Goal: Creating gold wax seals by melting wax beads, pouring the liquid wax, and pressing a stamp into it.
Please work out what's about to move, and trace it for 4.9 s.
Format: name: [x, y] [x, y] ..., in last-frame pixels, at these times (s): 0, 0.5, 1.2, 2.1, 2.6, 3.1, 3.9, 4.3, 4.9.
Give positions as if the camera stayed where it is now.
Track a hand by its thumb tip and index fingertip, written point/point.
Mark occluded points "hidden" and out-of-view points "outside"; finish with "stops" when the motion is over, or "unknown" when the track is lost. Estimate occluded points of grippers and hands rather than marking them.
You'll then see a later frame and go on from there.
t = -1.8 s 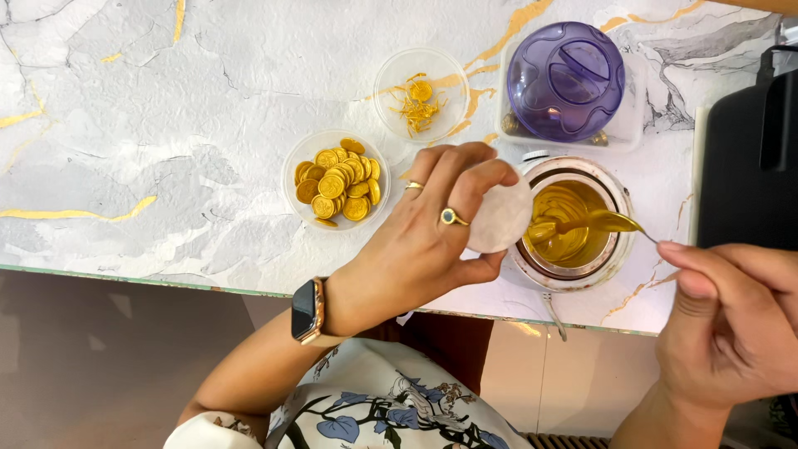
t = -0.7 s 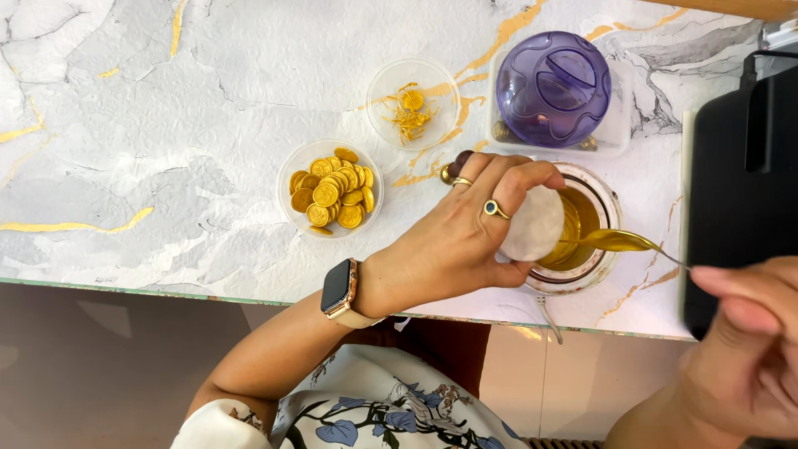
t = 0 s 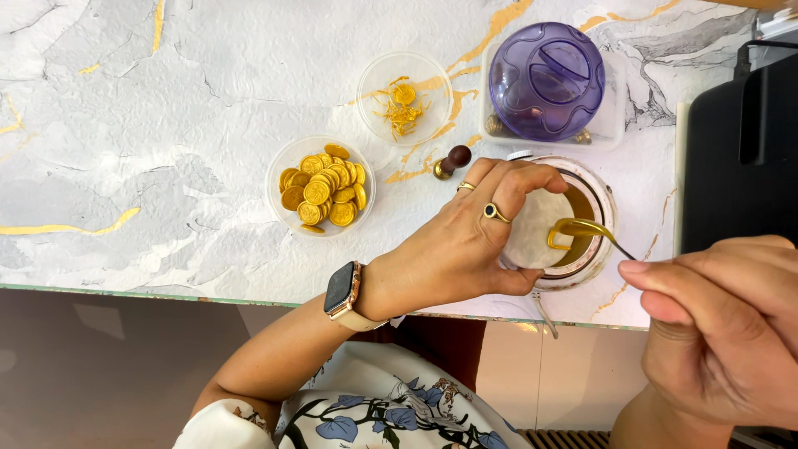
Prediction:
round white marble disc: [536, 228] [533, 233] [523, 237] [519, 240] [515, 238] [515, 243] stops
metal spoon: [605, 233] [613, 244] [570, 243] [583, 227] [545, 239] [579, 259] [554, 255] [578, 256] [582, 257]
left hand: [538, 270]/[557, 184] [536, 266]/[548, 191] [535, 277]/[534, 199] [531, 281]/[529, 200] [527, 280]/[524, 196] [524, 284]/[523, 205] [524, 284]/[516, 207] [520, 285]/[515, 209] [519, 288]/[517, 213]
right hand: [660, 294]/[637, 262] [677, 302]/[652, 273] [624, 292]/[601, 260] [653, 244]/[627, 233] [594, 268]/[581, 245] [659, 286]/[632, 270] [599, 298]/[589, 275] [649, 293]/[625, 272] [671, 322]/[652, 288]

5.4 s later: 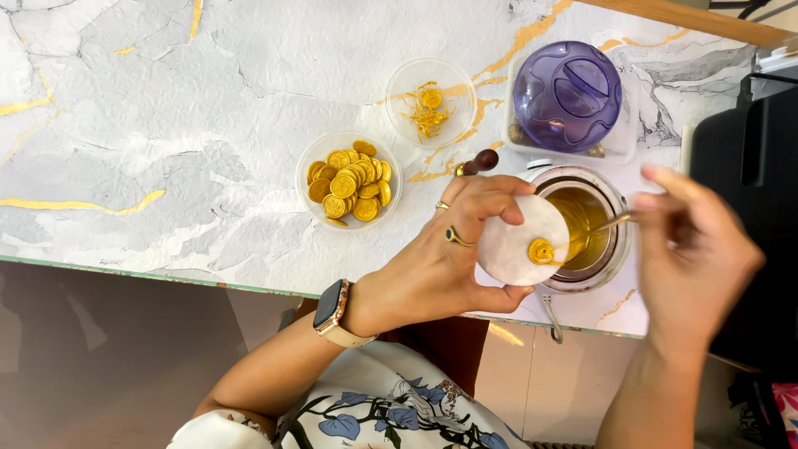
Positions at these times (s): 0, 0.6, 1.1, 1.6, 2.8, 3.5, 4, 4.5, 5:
round white marble disc: [524, 241] [451, 235] [444, 223] [433, 212] [433, 212] [433, 212] hidden hidden hidden
metal spoon: [598, 229] [582, 205] [582, 205] [582, 205] hidden hidden [570, 169] hidden hidden
purple translucent lid: [567, 97] [567, 97] [654, 250] [702, 297] [658, 313] [626, 295] [582, 235] [698, 228] [581, 228]
left hand: [527, 288]/[516, 220] [462, 275]/[433, 236] [438, 260]/[447, 225] [573, 218]/[541, 209] [600, 220]/[591, 221] [583, 213]/[560, 206] [558, 155]/[575, 126] [608, 182]/[617, 184] [510, 168]/[587, 124]
right hand: [645, 188]/[654, 169] [586, 92]/[589, 73] [696, 259]/[691, 238] [735, 319]/[734, 301] [691, 331]/[697, 316] [658, 307]/[657, 298] [606, 243]/[596, 234] [735, 255]/[735, 242] [613, 231]/[600, 221]

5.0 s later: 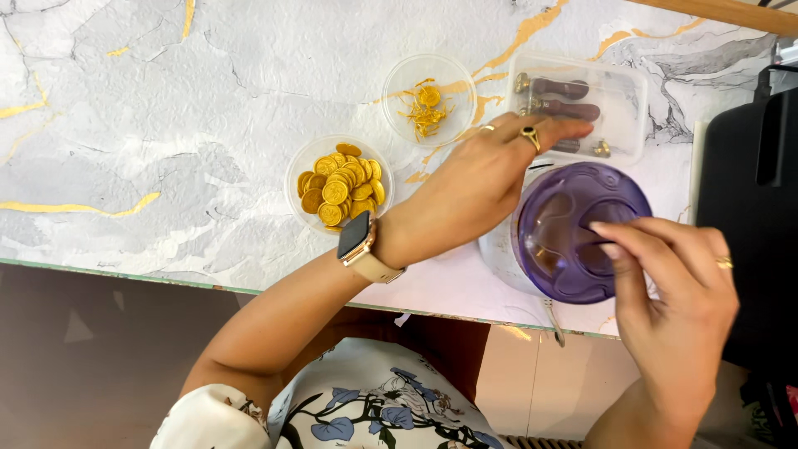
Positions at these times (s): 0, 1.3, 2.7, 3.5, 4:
brass seal stamp with wooden handle: [472, 166] [472, 166] [454, 234] stops
left hand: [509, 169]/[590, 124] [467, 286]/[454, 209] [438, 261]/[434, 207] stops
right hand: [617, 236]/[603, 226] [572, 225]/[611, 178] [462, 242]/[458, 226] stops

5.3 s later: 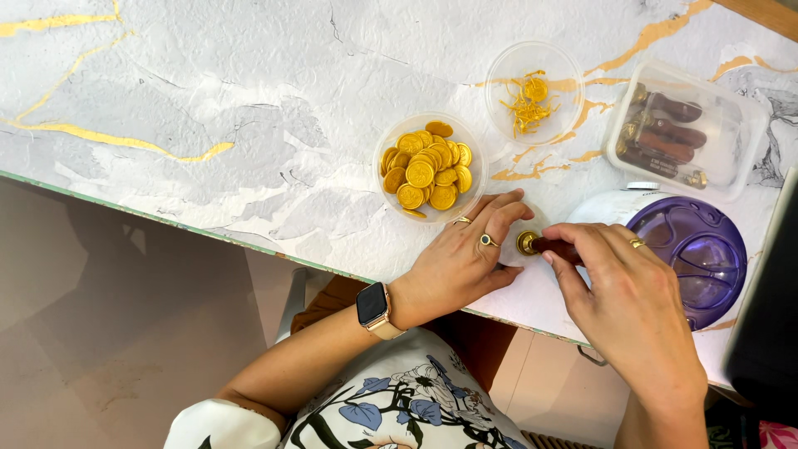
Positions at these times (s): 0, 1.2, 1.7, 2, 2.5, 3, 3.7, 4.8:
brass seal stamp with wooden handle: [547, 246] [548, 256] [532, 249] [530, 249] [529, 248] [530, 249] [531, 249] [536, 239]
left hand: [512, 269]/[528, 216] [500, 276]/[542, 200] [490, 269]/[538, 176] [493, 270]/[536, 171] [495, 271]/[536, 171] [494, 270]/[536, 169] [487, 270]/[579, 167] [494, 265]/[579, 170]
right hand: [550, 257]/[550, 235] [557, 277]/[568, 237] [530, 252]/[549, 232] [530, 250]/[548, 232] [530, 251]/[554, 232] [530, 253]/[555, 234] [530, 249]/[542, 235] [538, 241]/[556, 222]

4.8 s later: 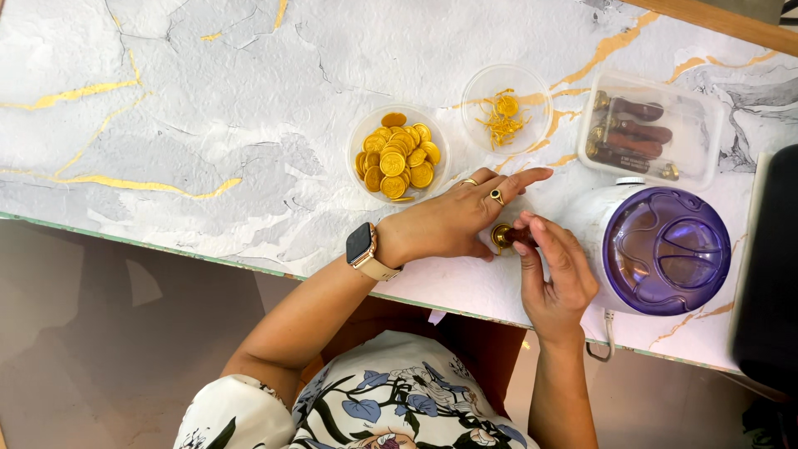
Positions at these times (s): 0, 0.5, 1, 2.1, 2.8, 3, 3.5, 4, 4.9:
brass seal stamp with wooden handle: [516, 236] [516, 237] [516, 237] [517, 237] [516, 238] [515, 237] [518, 239] [523, 242] [604, 227]
left hand: [486, 267]/[550, 170] [486, 269]/[548, 169] [486, 270]/[546, 168] [486, 269]/[546, 167] [485, 270]/[545, 168] [485, 270]/[545, 169] [485, 271]/[547, 171] [485, 272]/[545, 169] [547, 255]/[524, 130]
right hand: [521, 238]/[532, 218] [521, 238]/[532, 220] [519, 239]/[529, 223] [520, 239]/[528, 223] [520, 239]/[529, 223] [519, 240]/[528, 224] [520, 240]/[529, 226] [526, 244]/[537, 230] [611, 228]/[669, 208]

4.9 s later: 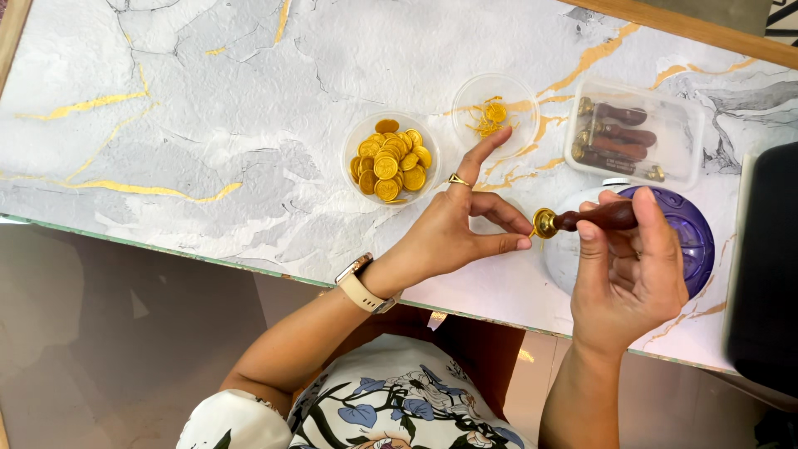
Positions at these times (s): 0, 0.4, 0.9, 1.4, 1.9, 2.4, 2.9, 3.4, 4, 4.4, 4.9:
brass seal stamp with wooden handle: [583, 220] [590, 226] [566, 231] [515, 220] [549, 228] [568, 247] [517, 223] [509, 221] [512, 218] [513, 219] [542, 231]
left hand: [530, 247]/[505, 130] [529, 246]/[529, 194] [496, 126]/[541, 62] [484, 114]/[547, 61] [492, 196]/[493, 119] [520, 259]/[492, 155] [479, 116]/[557, 53] [481, 135]/[546, 79] [493, 269]/[510, 163] [489, 265]/[516, 158] [502, 255]/[511, 142]
right hand: [590, 221]/[643, 199] [597, 230]/[659, 197] [567, 236]/[609, 212] [516, 218]/[526, 200] [548, 232]/[581, 220] [568, 250]/[620, 232] [527, 223]/[535, 201] [507, 223]/[520, 204] [511, 222]/[526, 197] [506, 224]/[529, 199] [544, 235]/[561, 219]

